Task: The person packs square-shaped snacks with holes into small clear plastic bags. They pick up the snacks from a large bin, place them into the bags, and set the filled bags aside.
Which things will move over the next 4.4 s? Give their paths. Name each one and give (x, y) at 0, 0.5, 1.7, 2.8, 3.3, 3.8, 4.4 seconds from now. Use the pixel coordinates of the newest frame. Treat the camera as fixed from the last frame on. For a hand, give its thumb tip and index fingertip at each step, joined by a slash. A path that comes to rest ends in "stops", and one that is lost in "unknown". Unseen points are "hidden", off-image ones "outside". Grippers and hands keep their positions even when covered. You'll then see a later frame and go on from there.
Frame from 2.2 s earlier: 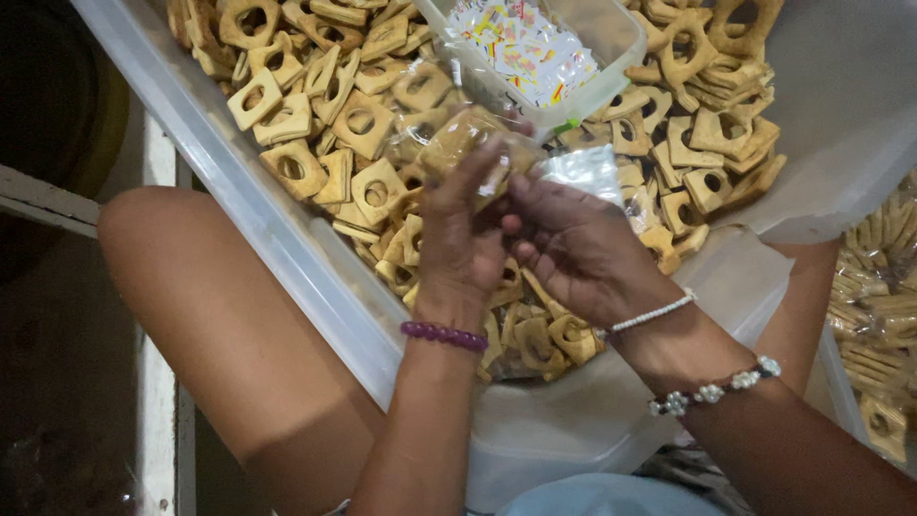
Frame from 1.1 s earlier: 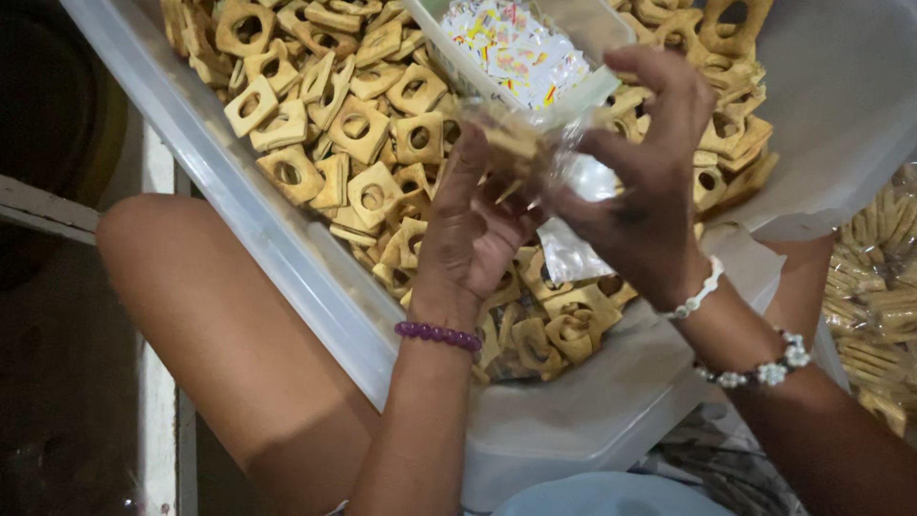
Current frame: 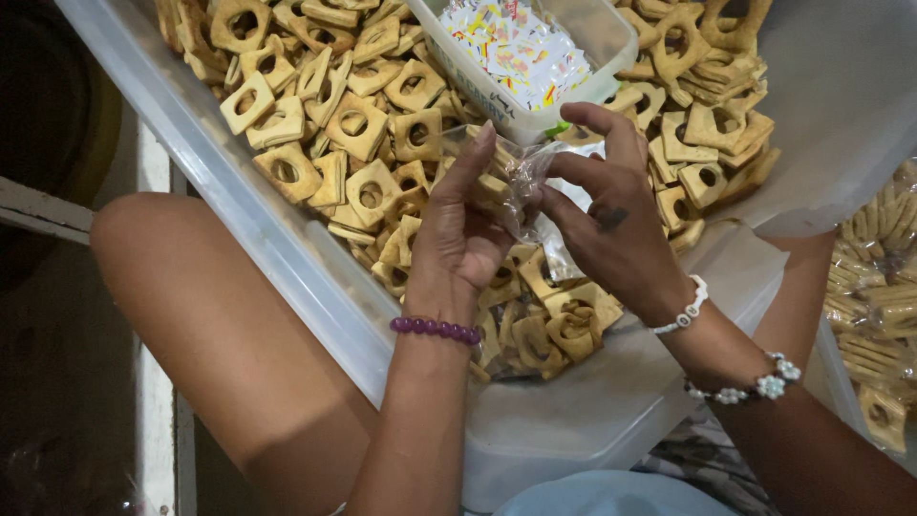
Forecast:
clear plastic bag with snacks: (494, 179) (492, 176) (475, 174) (466, 169) (473, 176) (503, 224) hidden
left hand: (483, 137)/(499, 135) (444, 146)/(488, 150) (421, 152)/(459, 153) (402, 158)/(446, 153) (429, 163)/(465, 174) (474, 188)/(489, 191) (456, 188)/(474, 188)
right hand: (534, 197)/(538, 175) (541, 164)/(531, 143) (509, 203)/(513, 192) (502, 71)/(506, 89) (419, 250)/(450, 206) (341, 139)/(340, 141) (326, 184)/(320, 159)

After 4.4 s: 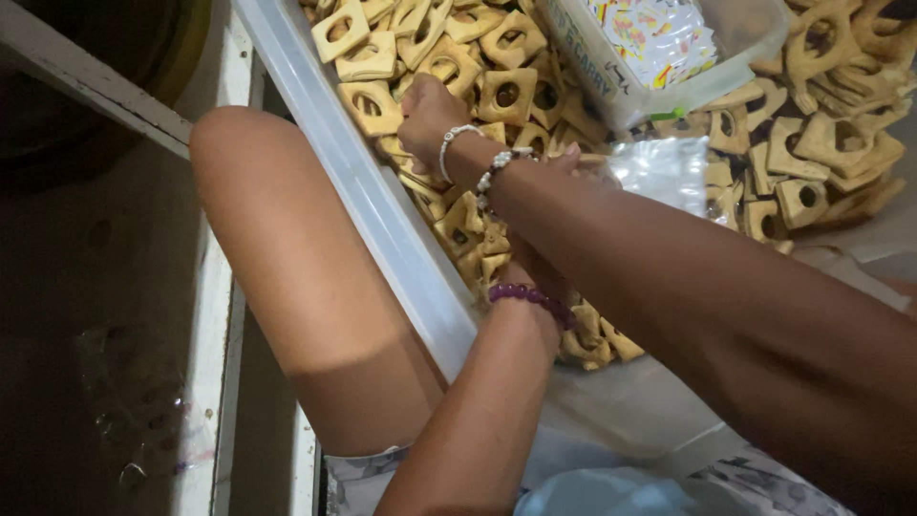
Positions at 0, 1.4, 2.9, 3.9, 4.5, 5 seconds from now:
clear plastic bag with snacks: hidden (578, 200) (665, 306) (638, 331) (635, 331) (639, 278)
stack of square snacks with holes: hidden hidden (575, 158) (540, 152) (545, 154) (753, 276)
left hand: (543, 160)/(559, 164) (555, 156)/(574, 156) (726, 274)/(670, 222) (655, 299)/(643, 279) (650, 308)/(643, 279) (673, 263)/(641, 227)
right hand: (409, 134)/(407, 107) (458, 116)/(413, 108) (588, 134)/(553, 128) (569, 149)/(570, 154) (561, 154)/(564, 151) (772, 294)/(737, 254)

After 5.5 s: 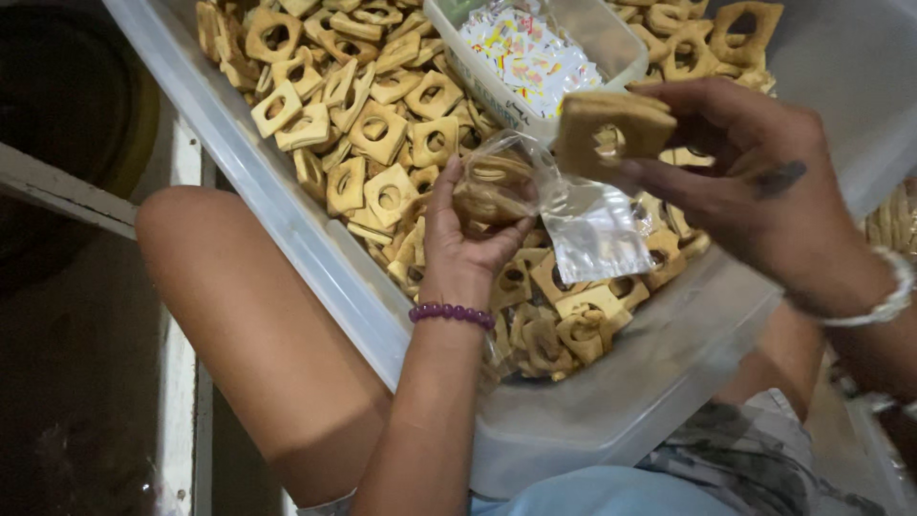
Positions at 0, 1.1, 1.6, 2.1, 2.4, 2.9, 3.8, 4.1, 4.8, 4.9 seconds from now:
clear plastic bag with snacks: (499, 183) (485, 174) (492, 176) (501, 178) (501, 174) (501, 168) (511, 163) (510, 178) (505, 196) (498, 196)
stack of square snacks with holes: (613, 136) (533, 164) (532, 179) (536, 176) (540, 168) (533, 164) (513, 156) (513, 171) (504, 191) (495, 190)
left hand: (451, 158)/(484, 159) (459, 139)/(470, 149) (465, 140)/(473, 149) (472, 139)/(468, 153) (474, 135)/(470, 147) (490, 129)/(481, 149) (521, 128)/(507, 138) (492, 136)/(505, 142) (467, 158)/(495, 161) (464, 168)/(484, 170)
right hand: (636, 173)/(638, 106) (567, 181)/(561, 139) (566, 196)/(565, 151) (568, 193)/(570, 146) (572, 190)/(571, 144) (555, 188)/(564, 151) (563, 188)/(569, 174) (551, 184)/(578, 143) (508, 209)/(528, 195) (516, 191)/(533, 187)

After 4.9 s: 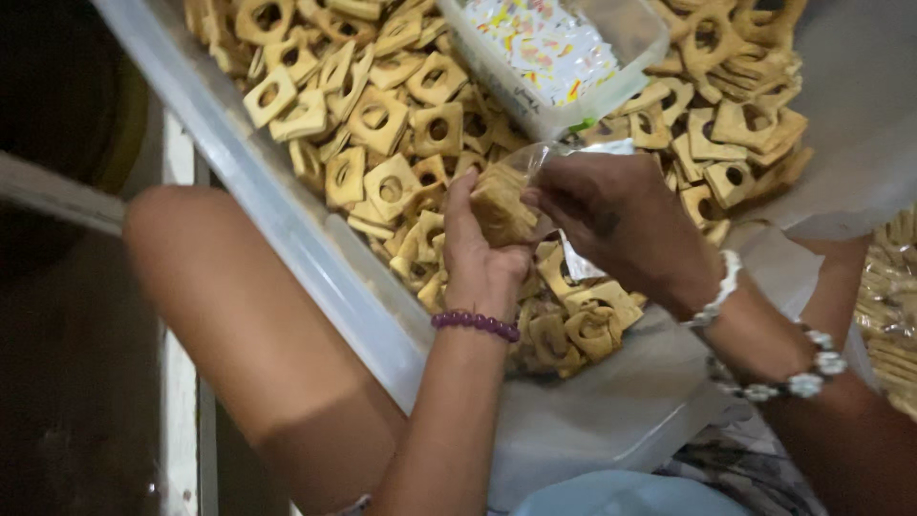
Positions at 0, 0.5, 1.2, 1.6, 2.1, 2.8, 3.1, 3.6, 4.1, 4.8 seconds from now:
clear plastic bag with snacks: (507, 198) (504, 186) (505, 171) (497, 171) hidden hidden hidden hidden hidden hidden
stack of square snacks with holes: (504, 192) (504, 184) (502, 169) (492, 171) hidden hidden hidden hidden hidden hidden
small clear plastic bag: hidden hidden hidden hidden (609, 208) (609, 208) (643, 193) (554, 265) (569, 197) (563, 230)
left hand: (470, 167)/(491, 168) (459, 162)/(478, 161) (435, 154)/(484, 152) (424, 156)/(471, 166) (458, 172)/(490, 175) (470, 175)/(487, 178) (486, 165)/(500, 172) (557, 167)/(558, 164) (577, 152)/(563, 194) (573, 154)/(580, 127)
right hand: (529, 196)/(546, 192) (553, 34)/(562, 30) (572, 138)/(569, 121) (514, 196)/(514, 165) (761, 104)/(747, 82) (657, 185)/(671, 186) (671, 153)/(681, 160) (542, 270)/(542, 248) (621, 160)/(615, 113) (598, 178)/(594, 209)

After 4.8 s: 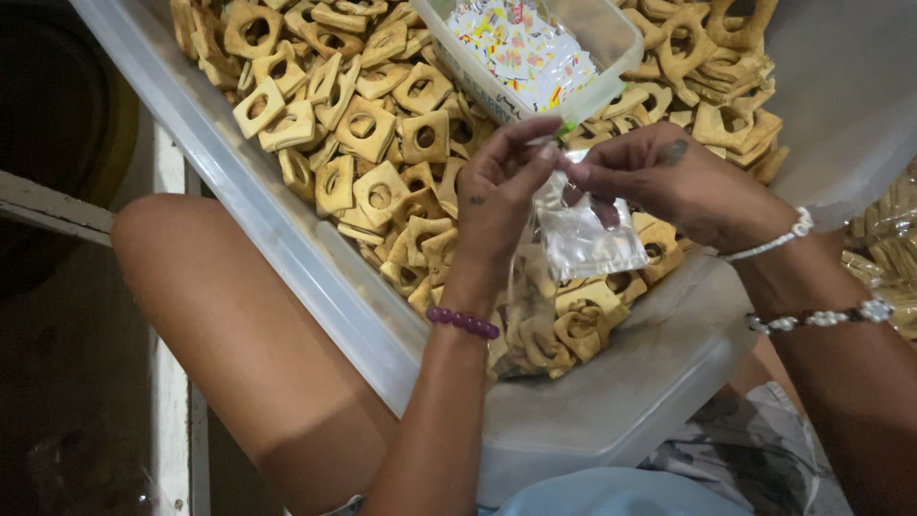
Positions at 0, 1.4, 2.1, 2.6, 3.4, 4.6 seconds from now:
small clear plastic bag: (542, 229) (560, 194) (536, 229) (498, 192) (519, 234) (476, 226)
left hand: (551, 157)/(557, 130) (523, 175)/(513, 145) (526, 175)/(544, 151) (534, 192)/(525, 198) (532, 225)/(542, 215) (486, 205)/(477, 208)
right hand: (575, 179)/(573, 209) (600, 159)/(594, 138) (630, 242)/(596, 246) (531, 271)/(498, 228) (431, 127)/(437, 125) (665, 279)/(631, 273)

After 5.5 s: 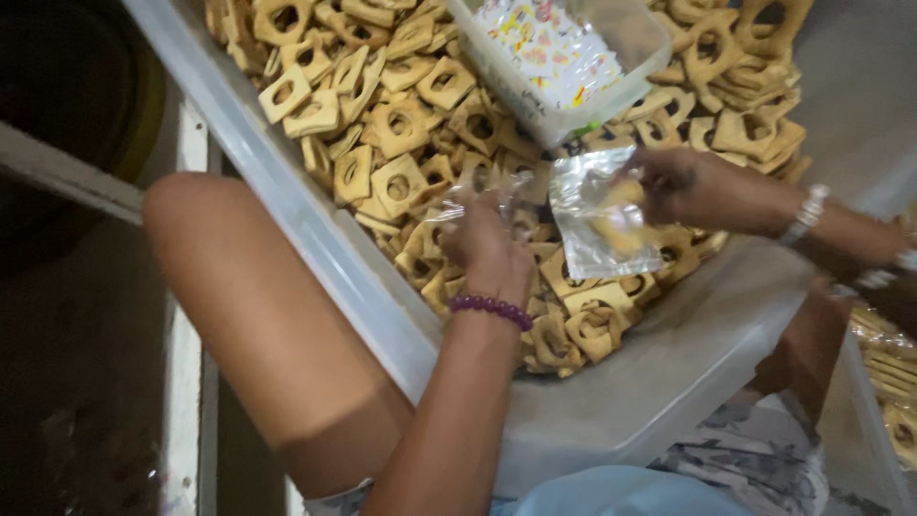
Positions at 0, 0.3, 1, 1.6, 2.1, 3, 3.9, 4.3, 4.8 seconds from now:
small clear plastic bag: (480, 201) (451, 193) (444, 187) (457, 176) (455, 158) (432, 126) (461, 119) (468, 106) (496, 104)
stack of square snacks with holes: (619, 215) (549, 179) (522, 172) (558, 149) (519, 191) (514, 170) (530, 158) (525, 158) (526, 131)
left hand: (493, 191)/(475, 191) (455, 181)/(439, 185) (456, 173)/(437, 180) (453, 163)/(443, 165) (471, 145)/(454, 139) (468, 111)/(485, 106) (513, 122)/(505, 108) (485, 119)/(500, 109) (536, 131)/(522, 109)
right hand: (637, 207)/(625, 193) (567, 184)/(568, 165) (541, 179)/(549, 159) (577, 169)/(596, 135) (543, 200)/(544, 166) (560, 175)/(533, 183) (551, 173)/(551, 174) (554, 172)/(557, 172) (556, 149)/(559, 147)

